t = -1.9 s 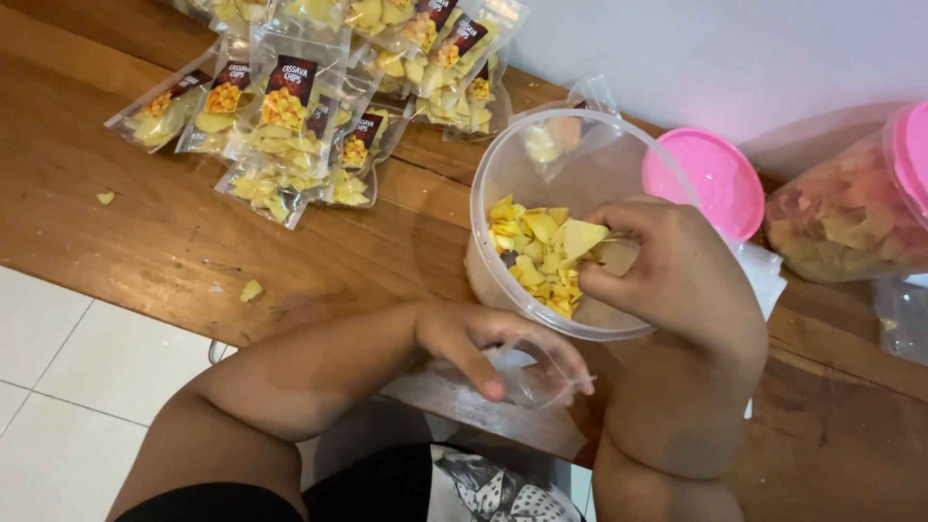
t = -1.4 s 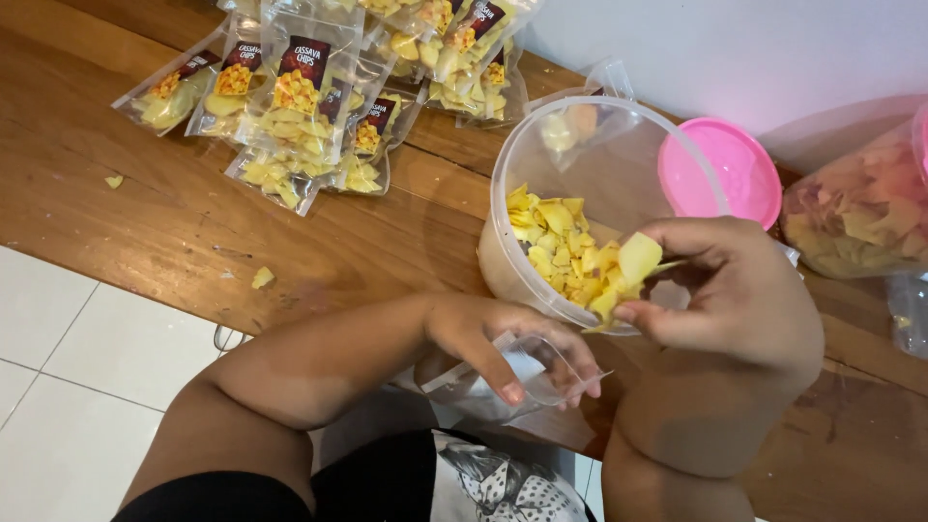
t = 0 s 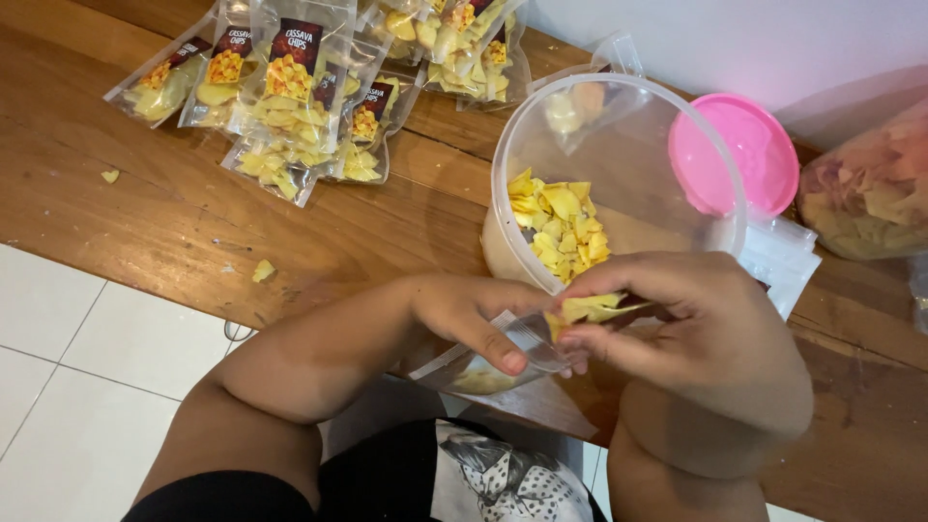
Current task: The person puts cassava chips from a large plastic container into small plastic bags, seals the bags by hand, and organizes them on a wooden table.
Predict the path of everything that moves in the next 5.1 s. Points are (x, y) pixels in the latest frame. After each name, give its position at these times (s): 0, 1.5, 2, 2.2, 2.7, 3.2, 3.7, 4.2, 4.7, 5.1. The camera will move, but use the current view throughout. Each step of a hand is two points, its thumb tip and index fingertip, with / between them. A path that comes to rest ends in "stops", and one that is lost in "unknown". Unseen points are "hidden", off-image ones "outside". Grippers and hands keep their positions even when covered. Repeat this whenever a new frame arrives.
clear cassava chips pouch: (493, 362) (485, 323) (487, 322) (488, 323) (493, 321) (498, 324) (496, 330) (510, 331) (509, 349) (509, 345)
handful of cassava chips: hidden hidden hidden (596, 259) (597, 248) (604, 256) (630, 239) (652, 227) (597, 302) (583, 332)
large open clear plastic container: (609, 196) (618, 197) (623, 197) (635, 196) stops
left hand: (520, 369)/(578, 362) (451, 313)/(566, 329) (453, 302)/(563, 323) (454, 300)/(564, 325) (462, 303)/(573, 319) (459, 308)/(575, 318) (470, 350)/(568, 320) (518, 352)/(592, 325) (532, 351)/(596, 327) (530, 366)/(608, 333)
right hand: (560, 343)/(559, 319) (554, 287)/(542, 272) (532, 264)/(543, 276) (584, 255)/(555, 246) (573, 273)/(548, 251) (605, 280)/(587, 262) (625, 258)/(622, 229) (632, 254)/(629, 216) (594, 329)/(579, 299) (587, 349)/(562, 308)

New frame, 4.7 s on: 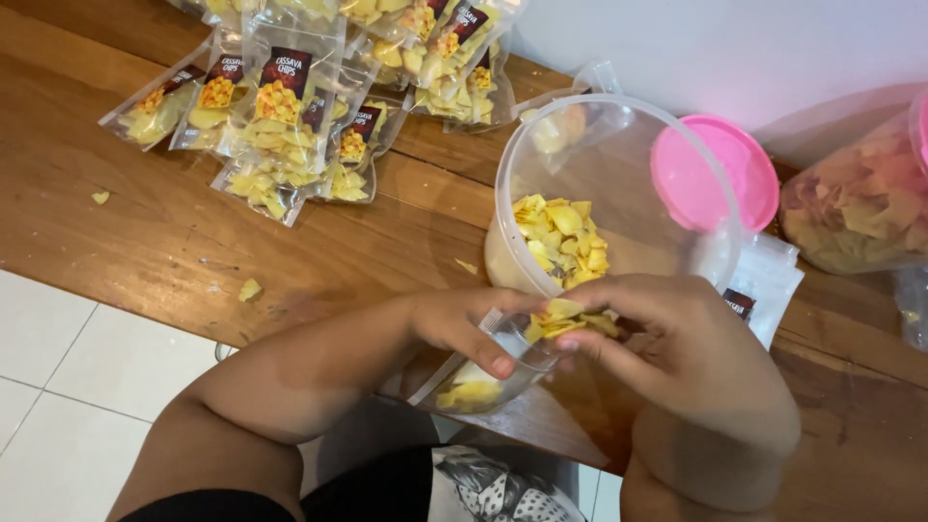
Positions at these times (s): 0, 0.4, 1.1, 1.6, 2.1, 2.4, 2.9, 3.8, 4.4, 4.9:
clear cassava chips pouch: (486, 370) (486, 365) (474, 359) (474, 337) (455, 333) (447, 335) (453, 338) (467, 341) (471, 338) (485, 355)
handful of cassava chips: (568, 320) (557, 351) hidden hidden hidden hidden hidden hidden hidden hidden
handful of cassava chips: hidden hidden hidden hidden hidden hidden hidden (585, 280) (590, 282) (613, 238)
large open clear plastic container: (609, 210) (609, 210) (609, 210) (609, 210) (606, 210) (606, 213) (604, 216) (605, 218) (626, 230) (624, 239)
left hand: (507, 371)/(573, 347) (505, 387)/(584, 352) (496, 390)/(531, 366) (457, 365)/(558, 336) (452, 352)/(558, 332) (452, 347)/(554, 331) (454, 341)/(556, 329) (454, 349)/(558, 333) (455, 351)/(559, 331) (478, 376)/(561, 336)
right hand: (566, 348)/(551, 318) (561, 368)/(535, 327) (547, 351)/(522, 337) (602, 241)/(592, 224) (559, 290)/(552, 290) (557, 287)/(542, 287) (563, 297)/(529, 288) (588, 313)/(569, 298) (591, 304)/(580, 285) (598, 250)/(592, 243)

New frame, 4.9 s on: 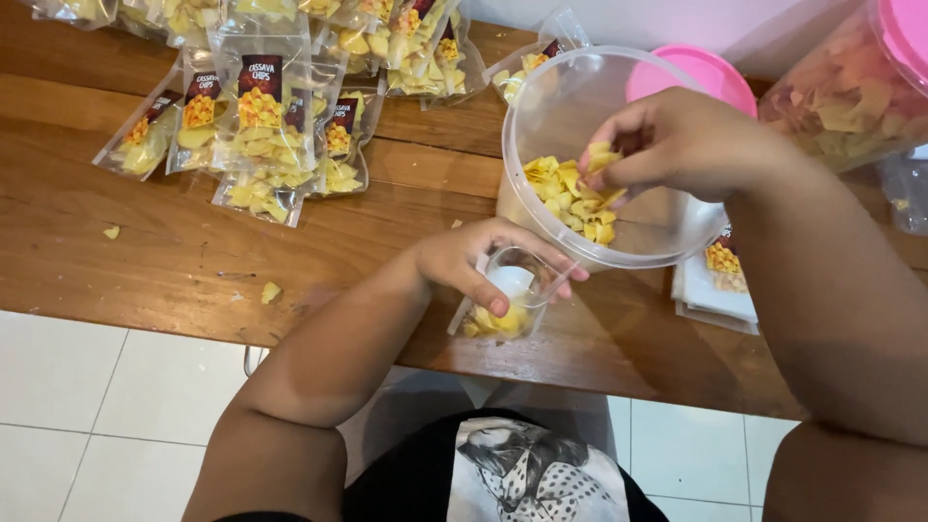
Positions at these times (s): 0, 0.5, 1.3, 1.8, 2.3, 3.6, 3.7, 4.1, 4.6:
clear cassava chips pouch: (505, 296) (498, 300) (465, 279) (468, 290) (462, 315) (560, 193) (555, 201) (547, 241) (529, 283)
handful of cassava chips: (603, 168) (552, 220) hidden hidden hidden hidden hidden hidden hidden
left hand: (503, 316)/(571, 266) (509, 307)/(568, 268) (456, 281)/(525, 253) (469, 243)/(499, 270) (454, 266)/(528, 234) (545, 241)/(541, 208) (542, 246)/(541, 209) (534, 268)/(543, 238) (536, 222)/(521, 230)
right hand: (591, 182)/(585, 177) (530, 248)/(525, 240) (490, 235)/(474, 227) (489, 274)/(500, 253) (503, 300)/(508, 304) (567, 224)/(630, 221) (563, 235)/(584, 176) (581, 193)/(592, 196) (545, 234)/(543, 232)

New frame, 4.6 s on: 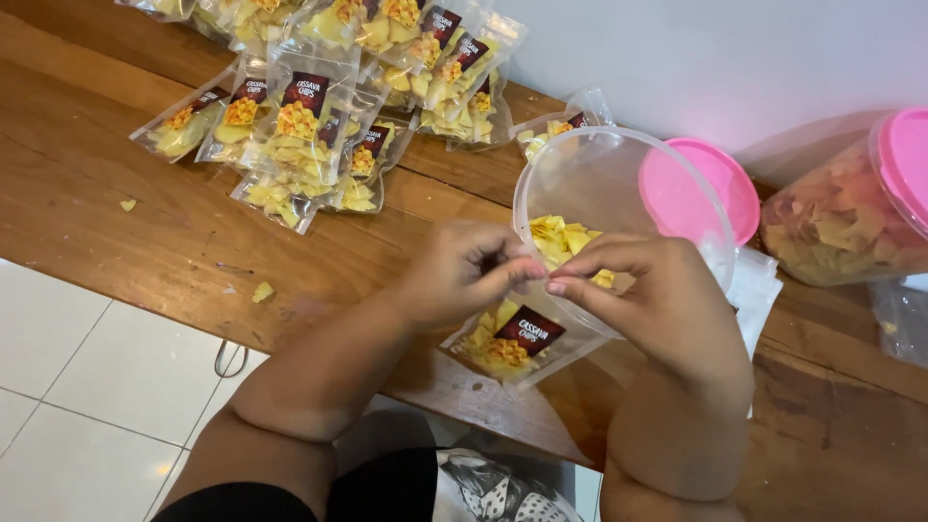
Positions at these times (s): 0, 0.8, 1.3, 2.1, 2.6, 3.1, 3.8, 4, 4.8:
clear cassava chips pouch: (525, 331) (525, 339) (515, 323) (513, 325) (551, 253) (505, 178) (211, 89) (219, 105) (148, 80)
bunch of filled cassava chips pouches: (286, 142) (286, 142) (286, 142) (286, 142) (286, 142) (286, 142) (286, 142) (286, 142) (214, 118)
left hand: (542, 274)/(526, 278) (538, 276)/(515, 285) (514, 252)/(482, 272) (515, 264)/(495, 280) (524, 301)/(525, 261) (474, 242)/(430, 233) (161, 102)/(133, 79) (177, 101)/(162, 88) (177, 129)/(110, 84)
right hand: (549, 287)/(547, 284) (541, 293)/(550, 308) (582, 300)/(601, 314) (558, 297)/(567, 317) (652, 215)/(651, 237) (489, 266)/(531, 202) (159, 153)/(196, 122) (177, 154)/(186, 130) (217, 160)/(302, 108)

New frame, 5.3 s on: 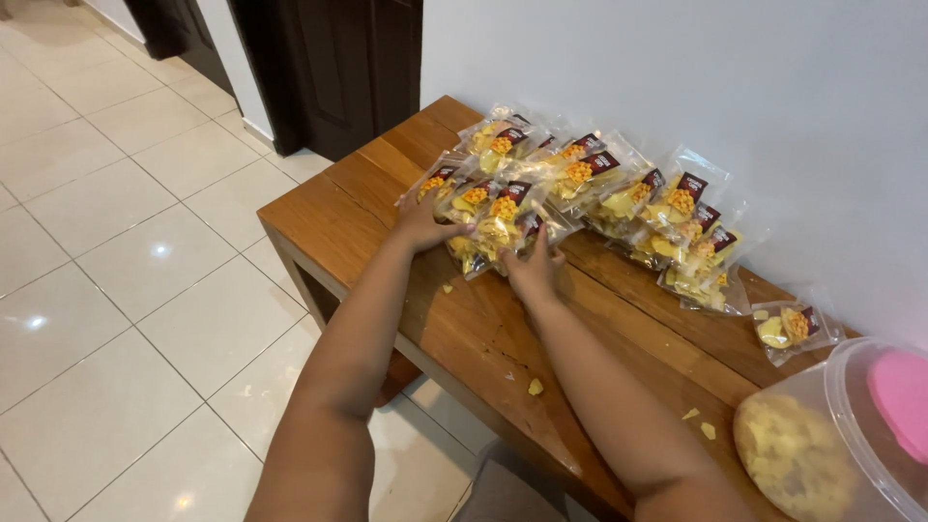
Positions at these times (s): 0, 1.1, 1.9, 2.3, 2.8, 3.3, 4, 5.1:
clear cassava chips pouch: (434, 184) (417, 174) (417, 174) (417, 174) (417, 174) (417, 174) hidden hidden
bunch of filled cassava chips pouches: (490, 220) (494, 212) (478, 210) (475, 205) (479, 201) (473, 198) (437, 196) (437, 196)
small filled cassava chips pouch: (792, 326) (791, 318) (723, 276) (704, 252) (689, 242) (694, 251) (702, 265) (702, 265)
filled cassava chips pouch: hidden hidden hidden hidden hidden hidden (579, 228) (566, 281)
left hand: (476, 233)/(436, 188) (652, 339)/(630, 297) (552, 213)/(536, 193) (525, 241)/(491, 187) (530, 239)/(493, 181) (538, 222)/(495, 173) (599, 275)/(605, 239) outside
right hand: (496, 251)/(542, 225) (761, 282)/(790, 301) (679, 245)/(706, 261) (661, 233)/(681, 239) (643, 228)/(664, 235) (653, 229)/(693, 228) outside outside

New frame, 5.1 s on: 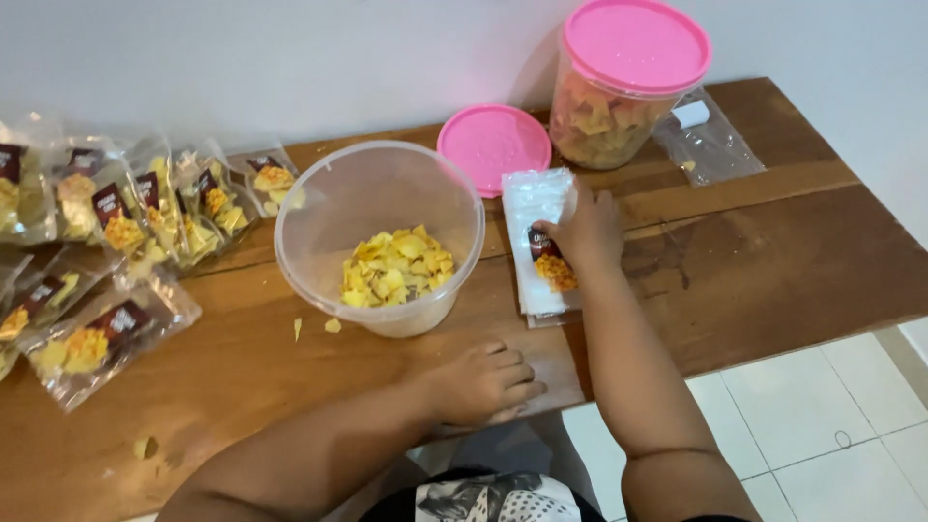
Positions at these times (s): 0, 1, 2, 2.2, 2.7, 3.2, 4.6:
empty cassava chips pouch: (548, 249) (552, 251) (499, 346) (485, 342) (484, 356) (489, 364) (540, 393)
empty cassava chips pouch: hidden hidden (535, 229) (540, 231) (540, 263) (517, 246) (517, 246)
left hand: (528, 409)/(534, 390) (507, 380)/(507, 356) (465, 338)/(484, 313) (471, 312)/(503, 298) (467, 324)/(501, 312) (468, 335)/(493, 313) (499, 323)/(530, 333)
right hand: (539, 228)/(579, 183) (571, 190)/(564, 181) (519, 233)/(522, 222) (533, 255)/(536, 249) (529, 229)/(540, 229) (498, 312)/(491, 285) (494, 335)/(497, 320)

